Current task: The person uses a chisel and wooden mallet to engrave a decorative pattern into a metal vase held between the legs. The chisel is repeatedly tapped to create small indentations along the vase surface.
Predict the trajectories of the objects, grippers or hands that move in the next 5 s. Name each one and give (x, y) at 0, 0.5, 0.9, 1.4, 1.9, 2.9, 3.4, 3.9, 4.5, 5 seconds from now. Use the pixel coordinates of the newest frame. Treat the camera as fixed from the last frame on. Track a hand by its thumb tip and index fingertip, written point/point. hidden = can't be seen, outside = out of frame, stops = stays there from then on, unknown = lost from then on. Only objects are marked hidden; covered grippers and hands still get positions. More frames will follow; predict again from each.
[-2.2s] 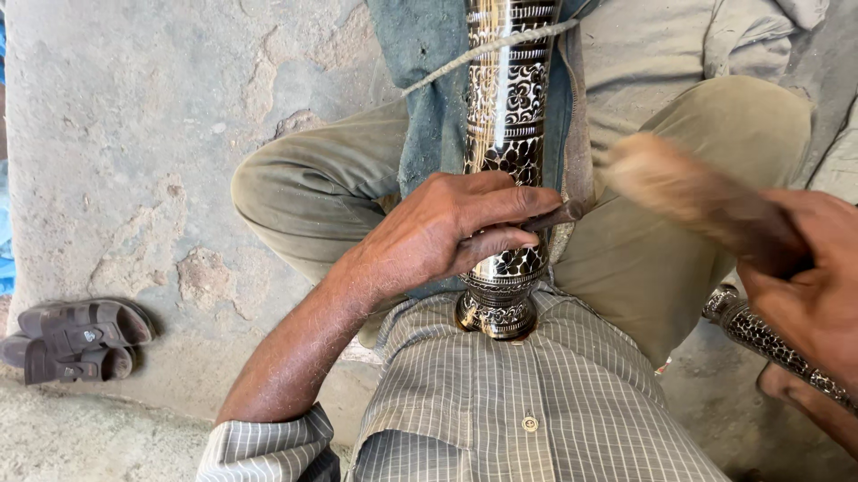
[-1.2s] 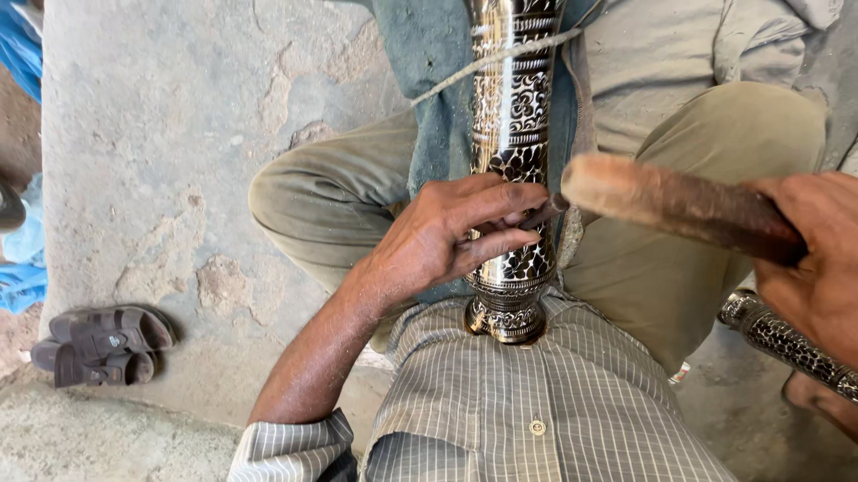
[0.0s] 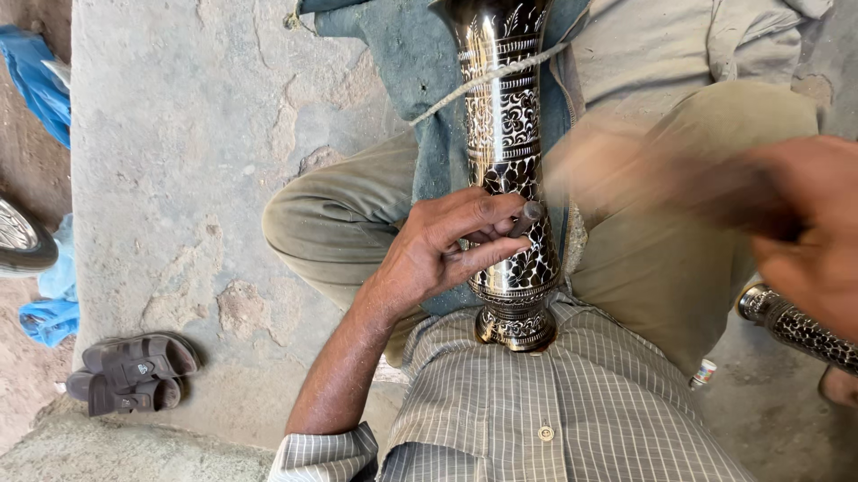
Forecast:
wooden mallet: (677, 181) (664, 190) (702, 182) (810, 237) (814, 180) (655, 242) (549, 232) (841, 165) (615, 21) (627, 92)
small metal chisel: (523, 222) (525, 225) (527, 213) (544, 225) (558, 227) (478, 157) (482, 102) (488, 172) (494, 174) (500, 178)
engraved black metal vase: (505, 163) (506, 166) (507, 166) (505, 169) (505, 165) (506, 170) (506, 170) (537, 163) (542, 165) (540, 171)
left hand: (522, 249)/(527, 203) (525, 253)/(527, 210) (528, 248)/(535, 202) (534, 254)/(546, 212) (548, 259)/(564, 211) (506, 191)/(499, 147) (497, 119)/(481, 78) (511, 185)/(484, 174) (518, 189)/(489, 164) (521, 192)/(496, 164)
right hand: (747, 230)/(720, 175) (743, 222)/(750, 186) (751, 229)/(761, 190) (759, 216)/(789, 178) (745, 245)/(759, 249) (625, 310)/(632, 265) (555, 278)/(583, 231) (724, 205)/(753, 166) (749, 45)/(719, 2) (764, 62)/outside

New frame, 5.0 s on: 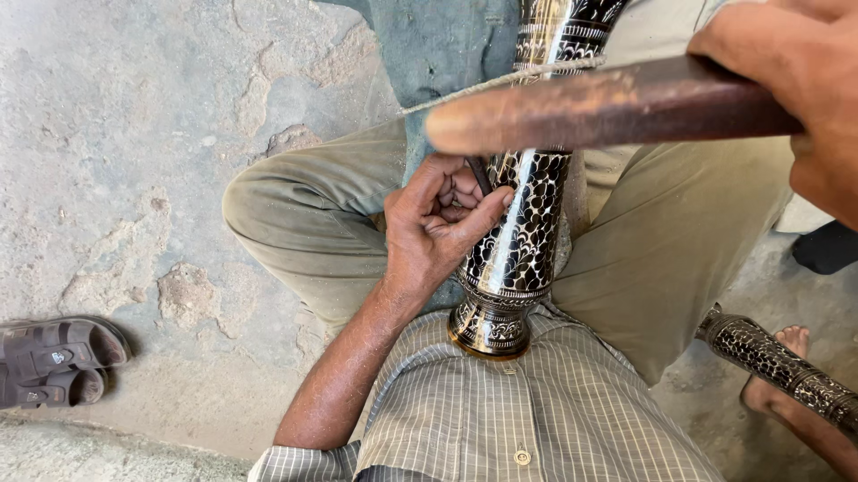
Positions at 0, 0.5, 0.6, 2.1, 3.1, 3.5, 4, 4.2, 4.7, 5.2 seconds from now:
wooden mallet: (617, 107) (598, 89) (605, 57) (586, 35) (811, 132) (657, 161) (674, 97) (666, 116) (657, 166) (659, 173)
small metal chisel: (483, 179) (479, 175) (480, 174) (482, 177) (492, 208) (490, 224) (493, 217) (493, 217) (498, 213) (507, 217)
left hand: (503, 195)/(480, 165) (503, 199)/(481, 162) (503, 199)/(481, 161) (508, 200)/(480, 175) (515, 236)/(496, 199) (508, 240)/(489, 204) (511, 243)/(493, 200) (511, 243)/(495, 197) (512, 235)/(499, 195) (520, 241)/(510, 202)
right hand: (745, 94)/(692, 19) (763, 103)/(695, 42) (776, 108)/(702, 60) (754, 115)/(726, 61) (738, 196)/(756, 160) (781, 177)/(754, 137) (751, 170)/(724, 133) (758, 190)/(727, 150) (772, 207)/(732, 158) (766, 188)/(754, 165)

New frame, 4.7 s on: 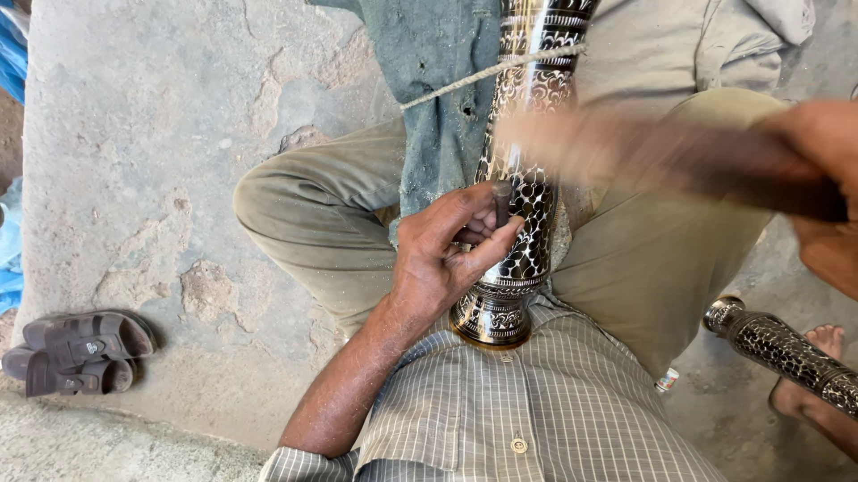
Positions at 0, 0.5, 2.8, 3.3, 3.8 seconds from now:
small metal chisel: (503, 208) (512, 211) (504, 230) stops
engraved black metal vase: (526, 167) (532, 184) (539, 215) (530, 175) (529, 173)
left hand: (518, 230)/(503, 190) (526, 236)/(514, 196) (523, 245)/(504, 218) stops
right hand: (795, 196)/(750, 147) (788, 177)/(776, 154) unknown

